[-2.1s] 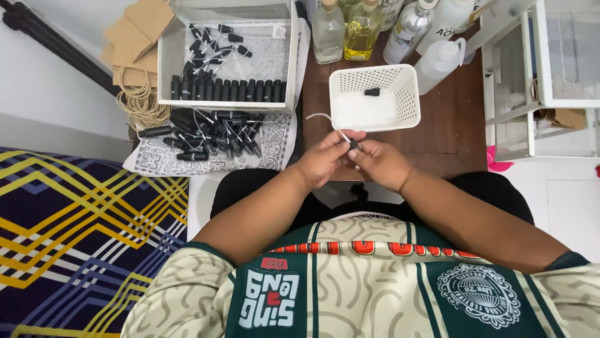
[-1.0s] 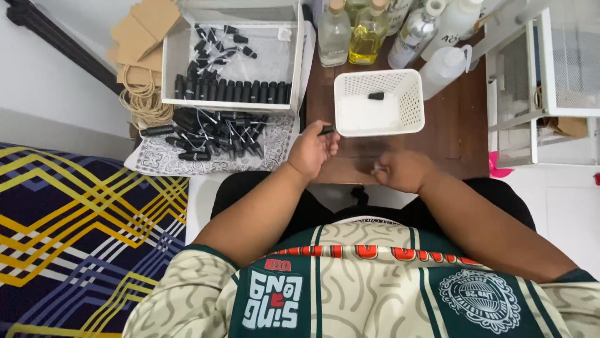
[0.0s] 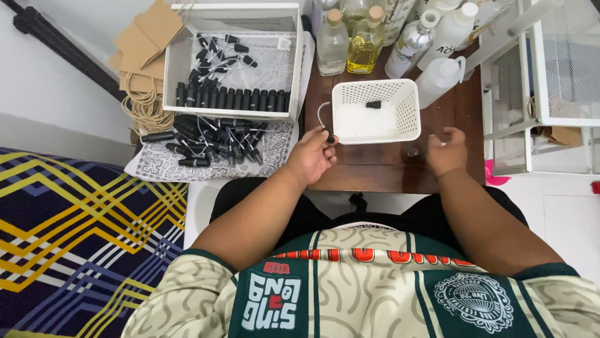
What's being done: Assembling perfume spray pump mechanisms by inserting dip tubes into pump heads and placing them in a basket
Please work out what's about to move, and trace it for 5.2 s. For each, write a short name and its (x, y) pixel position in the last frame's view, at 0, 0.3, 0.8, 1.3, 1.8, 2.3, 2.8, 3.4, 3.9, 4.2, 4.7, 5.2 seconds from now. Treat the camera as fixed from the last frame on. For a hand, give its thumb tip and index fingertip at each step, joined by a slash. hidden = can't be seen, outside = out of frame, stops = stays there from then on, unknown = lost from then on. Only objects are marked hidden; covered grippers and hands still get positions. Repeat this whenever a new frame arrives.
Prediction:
black spray pump with dip tube: (330, 138) (323, 137) (325, 129) (326, 130) (322, 128) (320, 128) (322, 129) (333, 150) (352, 162) (352, 160) (343, 150) (351, 150)
crumpled white tissue: (442, 144) (433, 152) (431, 155) (428, 156) (431, 155) (436, 151) (431, 150) (381, 141) (369, 156) (369, 153) (402, 126) (369, 175)
left hand: (327, 133)/(326, 128) (316, 131)/(325, 126) (316, 126)/(329, 121) (316, 127)/(331, 122) (312, 125)/(327, 120) (307, 126)/(327, 121) (312, 126)/(329, 122) (333, 144)/(346, 137) (359, 165)/(358, 161) (353, 161)/(354, 161) (347, 151)/(348, 152) (354, 149)/(356, 152)
right hand: (433, 137)/(444, 133) (422, 147)/(428, 144) (419, 150)/(423, 149) (415, 151)/(420, 150) (419, 147)/(424, 145) (424, 144)/(431, 142) (437, 141)/(441, 141) (377, 151)/(379, 136) (361, 158)/(363, 150) (364, 154)/(364, 150) (398, 123)/(395, 122) (355, 158)/(354, 150)

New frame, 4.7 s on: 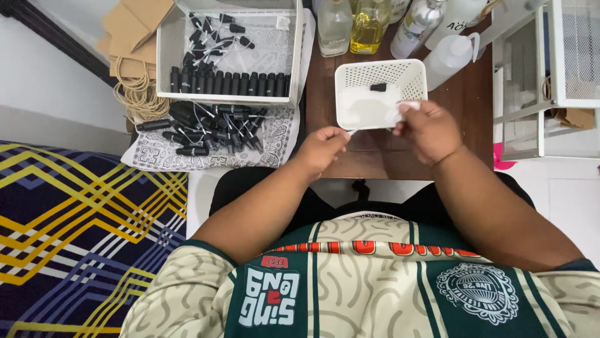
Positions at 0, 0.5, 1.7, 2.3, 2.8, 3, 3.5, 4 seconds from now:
black spray pump with dip tube: (343, 137) (352, 137) (339, 128) (336, 136) (332, 131) (329, 129) (337, 135) (343, 136)
crumpled white tissue: (405, 110) (371, 162) (379, 138) (368, 122) (373, 140) (384, 142) (370, 140) (389, 128)
left hand: (347, 138)/(348, 138) (355, 136)/(357, 138) (346, 126)/(348, 125) (351, 135)/(349, 136) (348, 130)/(345, 134) (344, 126)/(342, 130) (354, 135)/(352, 135) (344, 144)/(352, 132)
right hand: (401, 107)/(398, 106) (356, 144)/(354, 136) (367, 146)/(363, 143) (373, 133)/(365, 110) (366, 146)/(365, 141) (378, 148)/(375, 142) (360, 133)/(356, 129) (388, 122)/(390, 106)

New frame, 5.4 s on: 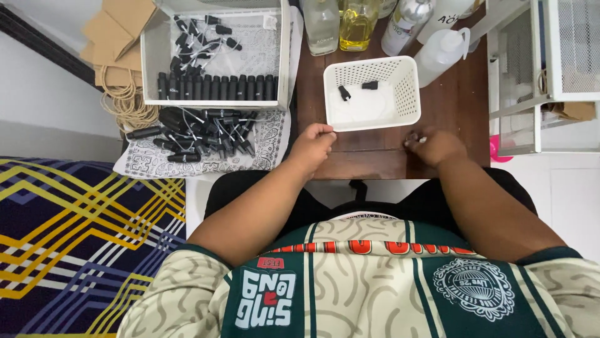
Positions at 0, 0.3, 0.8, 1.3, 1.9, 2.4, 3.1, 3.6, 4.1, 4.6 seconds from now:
black spray pump with dip tube: hidden hidden hidden hidden (253, 121) (352, 171) (351, 174) (340, 132) (347, 137) (321, 122)
crumpled white tissue: (422, 140) (458, 111) (457, 116) (448, 122) (486, 110) (380, 131) (382, 144) (375, 158) (377, 145) (379, 133)
small clear pump cap: hidden hidden hidden hidden hidden hidden hidden (343, 143) (356, 143) (351, 140)
left hand: (334, 135)/(331, 130) (332, 135)/(330, 132) (252, 110)/(251, 104) (237, 125)/(239, 113) (257, 128)/(252, 137) (363, 148)/(365, 151) (363, 159)/(360, 164) (337, 127)/(344, 118) (351, 132)/(356, 136) (310, 112)/(325, 114)
right hand: (409, 143)/(417, 138) (442, 104)/(445, 104) (465, 111)/(463, 109) (450, 121)/(458, 116) (491, 119)/(492, 104) (381, 147)/(372, 124) (374, 145)/(373, 138) (368, 144)/(366, 151) (348, 143)/(355, 159) (365, 132)/(373, 126)

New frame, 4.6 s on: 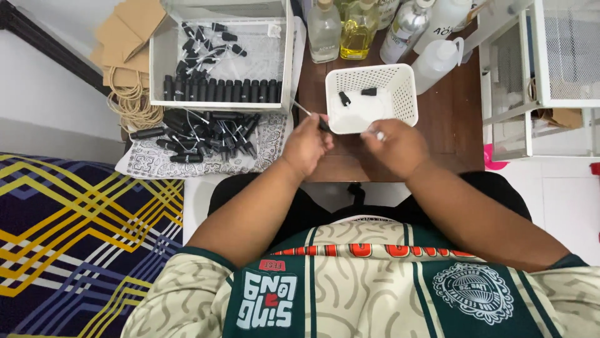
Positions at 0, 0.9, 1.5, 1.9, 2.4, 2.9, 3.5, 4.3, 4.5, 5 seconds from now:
black spray pump with dip tube: (323, 125) (328, 136) (329, 135) (332, 138) (332, 140) (329, 137) (326, 137) (328, 139) (331, 140) (330, 143)
crumpled white tissue: (379, 135) (370, 143) (371, 138) (363, 140) (362, 144) (361, 139) (360, 139) (357, 140) (359, 140) (356, 144)
left hand: (313, 115)/(327, 117) (348, 142)/(336, 134) (343, 142)/(339, 132) (351, 146)/(345, 136) (352, 146)/(350, 137) (350, 141)/(346, 130) (348, 141)/(347, 132) (350, 147)/(350, 134) (351, 146)/(351, 134) (351, 152)/(349, 139)
right hand: (366, 134)/(372, 129) (371, 148)/(369, 140) (367, 142)/(366, 131) (366, 143)/(361, 135) (361, 149)/(359, 143) (363, 145)/(363, 135) (366, 142)/(364, 133) (362, 144)/(364, 137) (361, 143)/(362, 135) (363, 149)/(365, 143)

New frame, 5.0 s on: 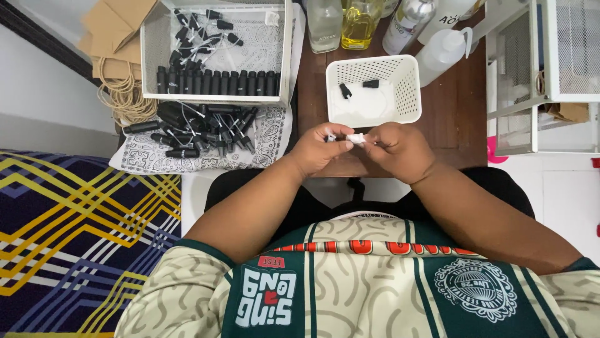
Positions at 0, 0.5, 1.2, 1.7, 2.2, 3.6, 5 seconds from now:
black spray pump with dip tube: (330, 138) (327, 133) (330, 130) (331, 140) (329, 141) (342, 139) (342, 145)
left hand: (351, 147)/(350, 134) (349, 135)/(351, 131) (346, 129)/(346, 135) (355, 143)/(356, 128) (355, 146)/(354, 129) (352, 134)/(353, 137) (350, 138)/(349, 148)
right hand: (365, 144)/(366, 138) (359, 141)/(363, 133) (364, 139)/(366, 135) (368, 137)/(369, 133) (368, 141)/(367, 134) (358, 148)/(359, 140) (353, 139)/(353, 131)

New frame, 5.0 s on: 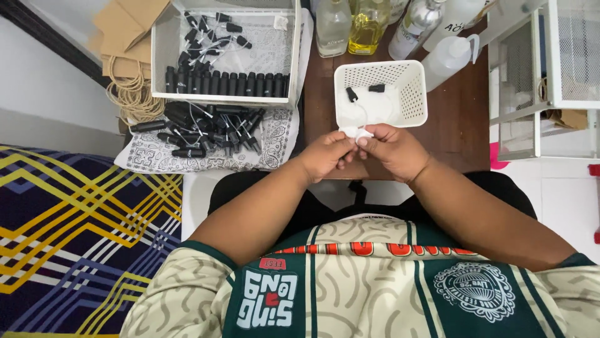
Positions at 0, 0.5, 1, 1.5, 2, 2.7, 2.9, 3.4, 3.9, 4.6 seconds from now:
black spray pump with dip tube: (348, 146) (344, 153) (349, 154) (340, 157) (341, 127) (336, 118) (335, 123) (341, 129) (342, 122) (342, 124)
crumpled white tissue: (357, 133) (407, 115) (373, 148) (412, 121) (394, 128) (392, 134) (395, 130) (396, 134) (437, 123) (417, 146)
left hand: (355, 139)/(354, 149) (352, 143)/(353, 150) (356, 147)/(358, 152) (349, 146)/(357, 149) (344, 138)/(337, 108) (326, 119)/(338, 109) (327, 125)/(338, 115) (341, 131)/(345, 123) (336, 123)/(346, 115) (334, 124)/(348, 118)
right hand: (359, 140)/(358, 132) (413, 105)/(411, 105) (366, 133)/(365, 134) (409, 100)/(409, 104) (392, 111)/(394, 116) (389, 118)/(395, 122) (393, 111)/(397, 117) (389, 105)/(390, 109) (445, 106)/(441, 110) (419, 130)/(418, 137)

